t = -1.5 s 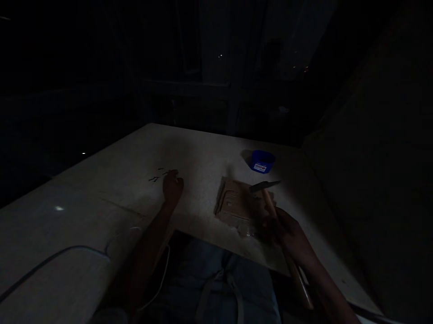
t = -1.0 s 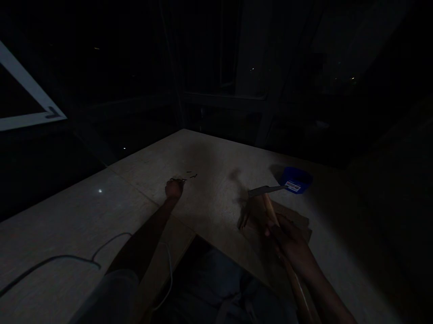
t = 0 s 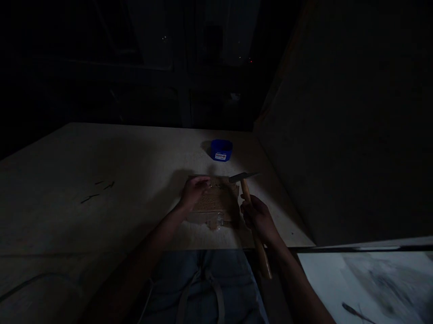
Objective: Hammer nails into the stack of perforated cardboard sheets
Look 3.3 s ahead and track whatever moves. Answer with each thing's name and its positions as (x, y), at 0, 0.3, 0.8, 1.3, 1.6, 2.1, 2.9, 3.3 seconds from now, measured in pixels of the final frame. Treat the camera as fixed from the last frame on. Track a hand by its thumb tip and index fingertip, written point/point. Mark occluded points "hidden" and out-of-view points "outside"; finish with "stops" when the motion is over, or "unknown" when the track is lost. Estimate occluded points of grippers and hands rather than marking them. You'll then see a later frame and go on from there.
wooden-handled hammer: (252, 212) (249, 209) (244, 207) (245, 203) (241, 203) (237, 202) (240, 201) (242, 202)
dark metal nail: (208, 184) (220, 186) (217, 186) (219, 186) (218, 188) hidden hidden hidden
left hand: (209, 183)/(209, 180) (217, 188)/(220, 183) stops
right hand: (243, 201)/(240, 199) (241, 201)/(237, 200) (236, 200)/(233, 201) (238, 200)/(234, 195) (234, 204)/(229, 195) (232, 207)/(225, 197) (234, 201)/(228, 192) (235, 196)/(231, 191)

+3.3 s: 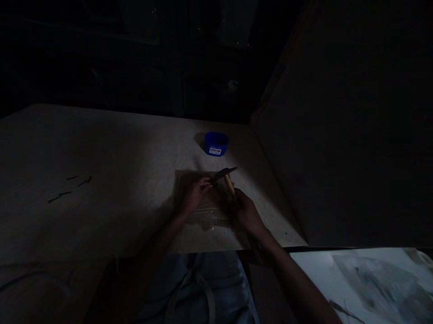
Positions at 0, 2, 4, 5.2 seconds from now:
wooden-handled hammer: (237, 202) (233, 215) (236, 211) (230, 202)
dark metal nail: (55, 199) hidden (210, 184) hidden
left hand: (210, 187)/(211, 180) (62, 189)/(62, 190) (208, 186)/(210, 184) (207, 187)/(207, 179)
right hand: (230, 197)/(225, 190) (223, 209)/(223, 205) (230, 200)/(226, 201) (223, 201)/(218, 196)

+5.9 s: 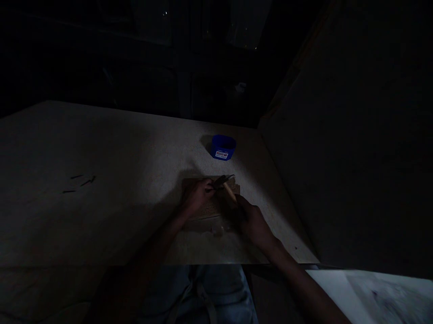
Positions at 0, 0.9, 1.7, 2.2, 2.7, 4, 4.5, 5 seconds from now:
wooden-handled hammer: (240, 207) (245, 209) (242, 204) (254, 199) (249, 209) (252, 235) (258, 232) (257, 242)
dark metal nail: (69, 192) (69, 192) (69, 192) (69, 192) (69, 192) hidden hidden (142, 181)
left hand: (214, 191)/(216, 186) (217, 191)/(219, 181) (214, 192)/(215, 185) (216, 191)/(216, 186) (216, 190)/(218, 184) (82, 192)/(81, 189) (60, 197)/(68, 196) (142, 179)/(141, 178)
right hand: (232, 205)/(226, 199) (241, 197)/(237, 195) (235, 201)/(228, 197) (246, 189)/(240, 188) (243, 196)/(240, 198) (244, 219)/(239, 214) (251, 220)/(245, 214) (251, 224)/(245, 220)

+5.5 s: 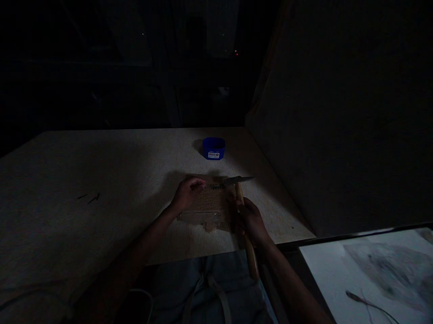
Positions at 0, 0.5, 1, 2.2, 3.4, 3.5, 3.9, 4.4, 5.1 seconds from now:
wooden-handled hammer: (244, 215) (240, 211) (239, 212) (238, 199) (236, 200) (238, 200) (239, 203) (240, 207) (232, 198)
left hand: (206, 185)/(205, 185) (209, 188)/(211, 188) (210, 187)/(213, 187) (210, 190)/(212, 184) (211, 188)/(213, 185) (212, 188)/(213, 184) (212, 187)/(213, 181) (212, 187)/(214, 188) (209, 188)/(212, 191)
right hand: (237, 200)/(233, 202) (233, 197)/(230, 199) (233, 197)/(231, 199) (231, 196)/(228, 194) (228, 196)/(225, 193) (230, 195)/(226, 193) (232, 197)/(229, 197) (233, 199)/(230, 199) (224, 199)/(221, 196)

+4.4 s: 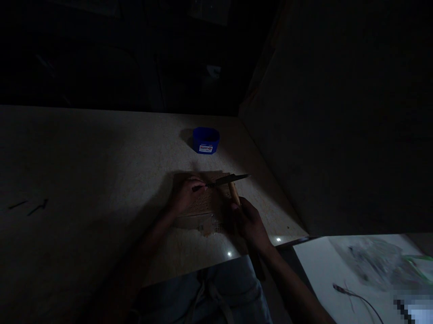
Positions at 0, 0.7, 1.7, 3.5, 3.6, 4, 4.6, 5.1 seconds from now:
wooden-handled hammer: (240, 212) (231, 203) (242, 215) (255, 225) (255, 225) (255, 227) (254, 229) (252, 226)
dark metal nail: (35, 210) (35, 210) (35, 210) hidden hidden hidden (116, 179) (192, 184)
left hand: (206, 187)/(207, 188) (202, 188)/(205, 191) (205, 187)/(207, 190) (24, 228)/(13, 221) (20, 229)/(9, 221) (24, 220)/(30, 220) (120, 189)/(114, 176) (192, 184)/(193, 181)
right hand: (233, 204)/(228, 202) (223, 204)/(218, 200) (236, 202)/(234, 204) (251, 217)/(251, 220) (252, 216)/(251, 220) unknown

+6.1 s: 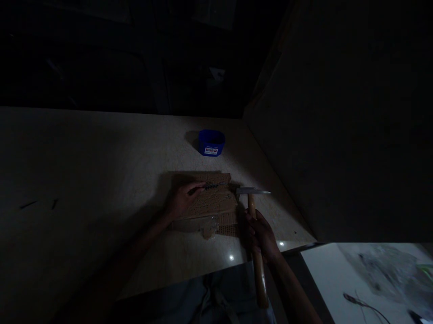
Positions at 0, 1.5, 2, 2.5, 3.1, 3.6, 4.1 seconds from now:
wooden-handled hammer: (254, 229) (226, 208) (229, 206) (235, 208) (240, 220) (239, 222) (241, 224)
right hand: (248, 215)/(246, 214) (220, 209)/(215, 208) (221, 205)/(216, 203) (226, 204)/(220, 198) (234, 208)/(232, 213) (236, 207)/(234, 211) (243, 210)/(239, 212)

